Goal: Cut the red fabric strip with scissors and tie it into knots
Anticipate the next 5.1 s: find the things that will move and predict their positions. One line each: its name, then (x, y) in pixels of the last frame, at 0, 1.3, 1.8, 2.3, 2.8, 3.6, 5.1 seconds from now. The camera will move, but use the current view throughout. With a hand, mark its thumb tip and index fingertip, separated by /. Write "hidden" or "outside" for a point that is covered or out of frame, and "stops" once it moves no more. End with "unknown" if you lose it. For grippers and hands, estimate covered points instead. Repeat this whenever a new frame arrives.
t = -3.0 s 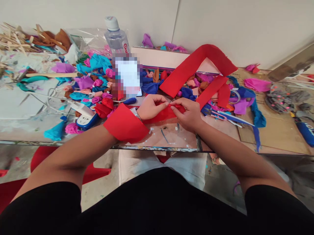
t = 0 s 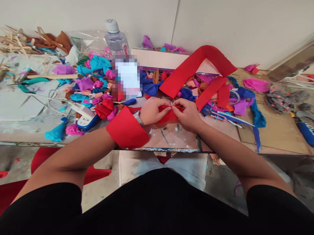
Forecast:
left hand: (171, 108)/(170, 108) (169, 109)/(168, 110) (169, 109)/(169, 109) (169, 107)/(169, 108) (167, 105)/(167, 107) (164, 108)/(166, 111) (169, 107)/(168, 110)

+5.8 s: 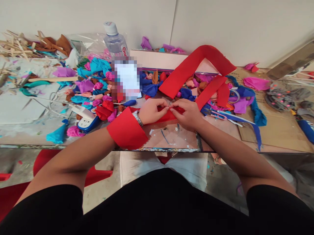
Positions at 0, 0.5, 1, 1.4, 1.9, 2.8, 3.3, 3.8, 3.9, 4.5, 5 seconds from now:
left hand: (169, 108)/(168, 110) (171, 108)/(170, 109) (169, 109)/(168, 110) (169, 111)/(170, 110) (167, 108)/(167, 109) (165, 111)/(166, 112) (162, 109)/(167, 110) (164, 108)/(167, 107) (163, 108)/(166, 107) (159, 104)/(161, 102) (160, 107)/(167, 103)

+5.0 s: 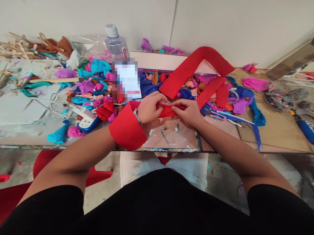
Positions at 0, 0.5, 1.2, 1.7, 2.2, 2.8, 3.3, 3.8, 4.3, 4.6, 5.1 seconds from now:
left hand: (159, 107)/(167, 103) (161, 106)/(167, 105) (168, 103)/(167, 101) (170, 108)/(170, 104) (164, 111)/(166, 112) (167, 110)/(165, 113) (168, 109)/(166, 112) stops

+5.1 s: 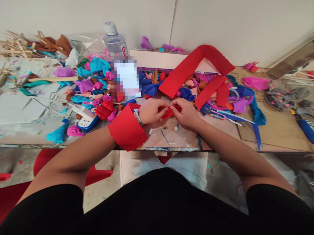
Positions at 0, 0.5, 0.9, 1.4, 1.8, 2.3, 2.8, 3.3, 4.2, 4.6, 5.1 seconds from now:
left hand: (167, 109)/(167, 110) (164, 108)/(165, 109) (162, 110)/(164, 111) (159, 109)/(163, 109) (163, 111)/(164, 111) (164, 110)/(164, 112) (165, 110)/(164, 112) (164, 106)/(164, 107) (168, 108)/(166, 108) (165, 111)/(164, 114) (164, 111)/(164, 115)

